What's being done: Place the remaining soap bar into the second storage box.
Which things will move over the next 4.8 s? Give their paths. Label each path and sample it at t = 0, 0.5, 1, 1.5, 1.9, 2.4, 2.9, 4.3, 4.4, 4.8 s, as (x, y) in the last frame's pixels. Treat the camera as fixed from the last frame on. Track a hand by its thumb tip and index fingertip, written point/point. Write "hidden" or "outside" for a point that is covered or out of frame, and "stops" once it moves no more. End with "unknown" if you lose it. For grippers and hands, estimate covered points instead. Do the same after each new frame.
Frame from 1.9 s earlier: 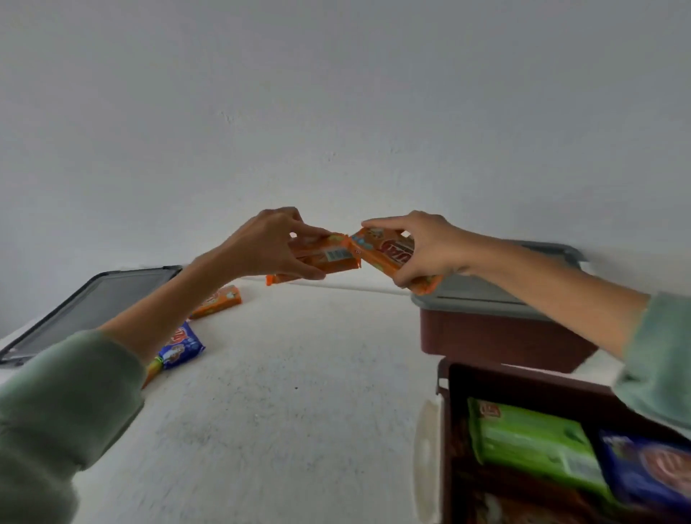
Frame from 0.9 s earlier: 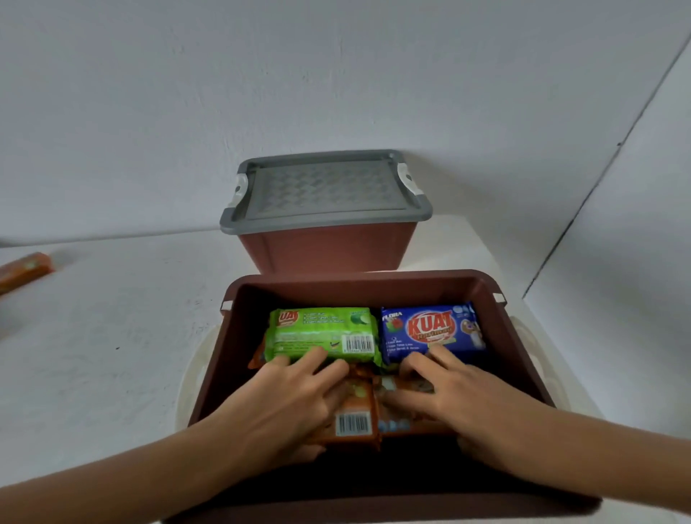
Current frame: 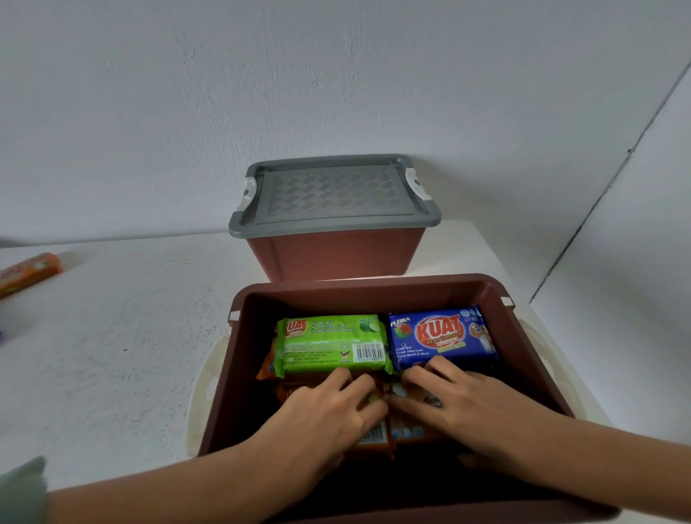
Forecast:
orange wrapped soap bar: (351, 421) (347, 425) (309, 419) (309, 419) (309, 419) (309, 419) (309, 419) hidden hidden hidden
orange wrapped soap bar: (425, 416) (422, 417) hidden hidden hidden hidden (369, 412) hidden hidden hidden
rainbow wrapped soap bar: outside outside outside outside outside outside (105, 258) (361, 413) (362, 414) (341, 416)
blue wrapped soap bar: outside outside outside outside outside outside (228, 213) (443, 411) (442, 409) (452, 404)
left hand: (350, 432)/(396, 387) (369, 443)/(394, 387) (116, 287)/(128, 263) outside outside outside (154, 259)/(164, 203) (382, 437)/(372, 408) (381, 458)/(374, 413) (354, 377)/(353, 365)
right hand: (478, 504)/(398, 400) (456, 520)/(399, 411) (181, 305)/(146, 272) outside outside outside (189, 234)/(150, 182) (444, 501)/(410, 408) (442, 493)/(408, 400) (356, 399)/(362, 379)

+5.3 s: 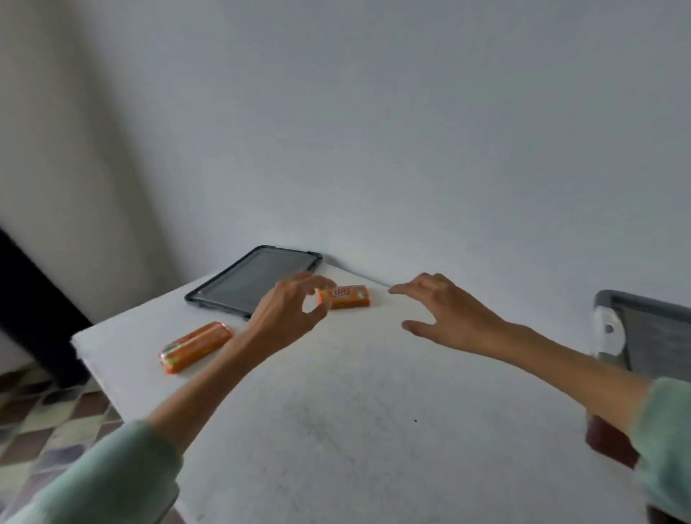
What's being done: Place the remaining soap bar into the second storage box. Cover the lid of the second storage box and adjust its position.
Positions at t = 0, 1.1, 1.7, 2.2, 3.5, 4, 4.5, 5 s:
orange wrapped soap bar: (197, 347) (236, 339) outside outside outside stops
orange wrapped soap bar: (343, 297) (362, 305) outside outside stops
gray storage box lid: (254, 280) (254, 280) (254, 280) (254, 280) (254, 280) (254, 280) (268, 284) (292, 265)
left hand: (329, 302)/(334, 286) (267, 336)/(262, 320) outside outside (449, 441)/(465, 424) (196, 291)/(197, 280) (225, 285)/(216, 276) (248, 263)/(239, 252)
right hand: (399, 319)/(386, 282) (335, 313)/(333, 288) outside outside (542, 510)/(515, 420) (265, 301)/(275, 278) (253, 296)/(275, 282) (282, 283)/(312, 263)

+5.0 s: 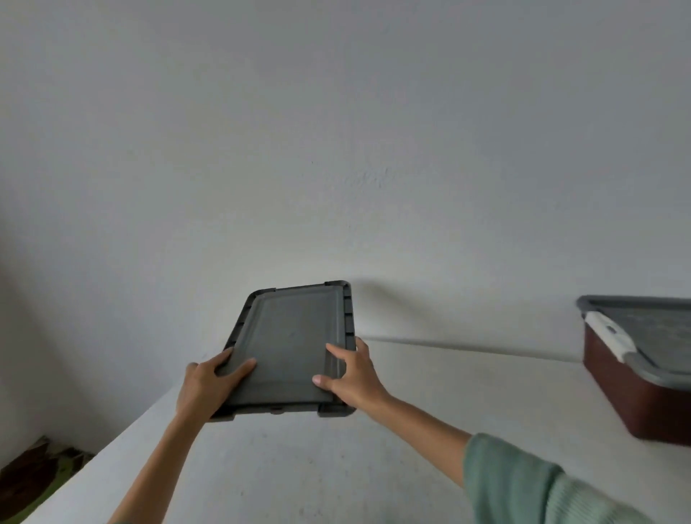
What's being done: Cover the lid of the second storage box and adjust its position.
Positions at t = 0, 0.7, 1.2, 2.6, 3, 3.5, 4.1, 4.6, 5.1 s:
gray storage box lid: (289, 348) outside outside outside outside outside outside outside outside
left hand: (254, 362)/(230, 350) outside outside outside outside outside outside outside outside
right hand: (312, 375)/(330, 340) outside outside outside outside outside outside outside outside

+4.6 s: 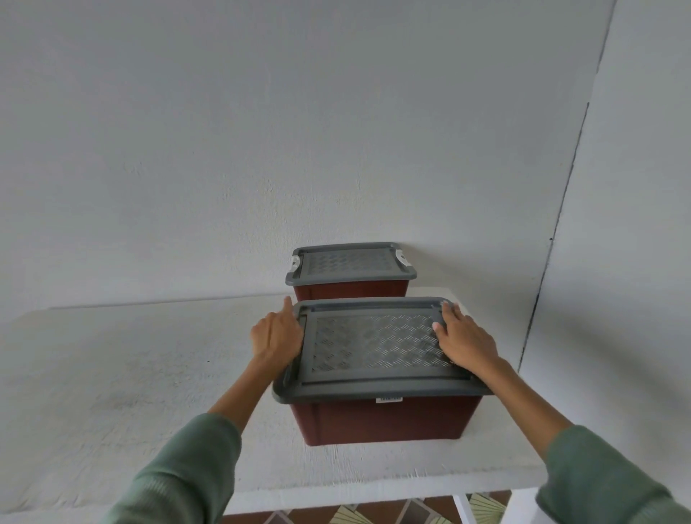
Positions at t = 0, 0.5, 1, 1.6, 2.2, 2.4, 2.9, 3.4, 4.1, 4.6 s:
gray storage box lid: (381, 346) (382, 346) (382, 346) (342, 352) (207, 355) (199, 353) (158, 344) (179, 314) (217, 271) (218, 268)
maroon storage box: (384, 397) (384, 397) (385, 397) (341, 404) (195, 407) (186, 404) (155, 397) (178, 355) (215, 301) (214, 299)
left hand: (292, 311)/(287, 291) (298, 321)/(288, 306) (305, 321)/(311, 301) (257, 335)/(260, 314) (129, 335)/(143, 315) (121, 331)/(137, 313) (115, 363)/(173, 327) (171, 325)/(192, 302) (216, 278)/(218, 268) (205, 274)/(212, 269)
right hand: (434, 320)/(443, 300) (447, 317)/(453, 303) (444, 316)/(453, 300) (396, 324)/(413, 302) (266, 327)/(297, 304) (256, 325)/(287, 302) (176, 352)/(222, 324) (201, 314)/(232, 286) (237, 267)/(254, 260) (243, 270)/(255, 279)

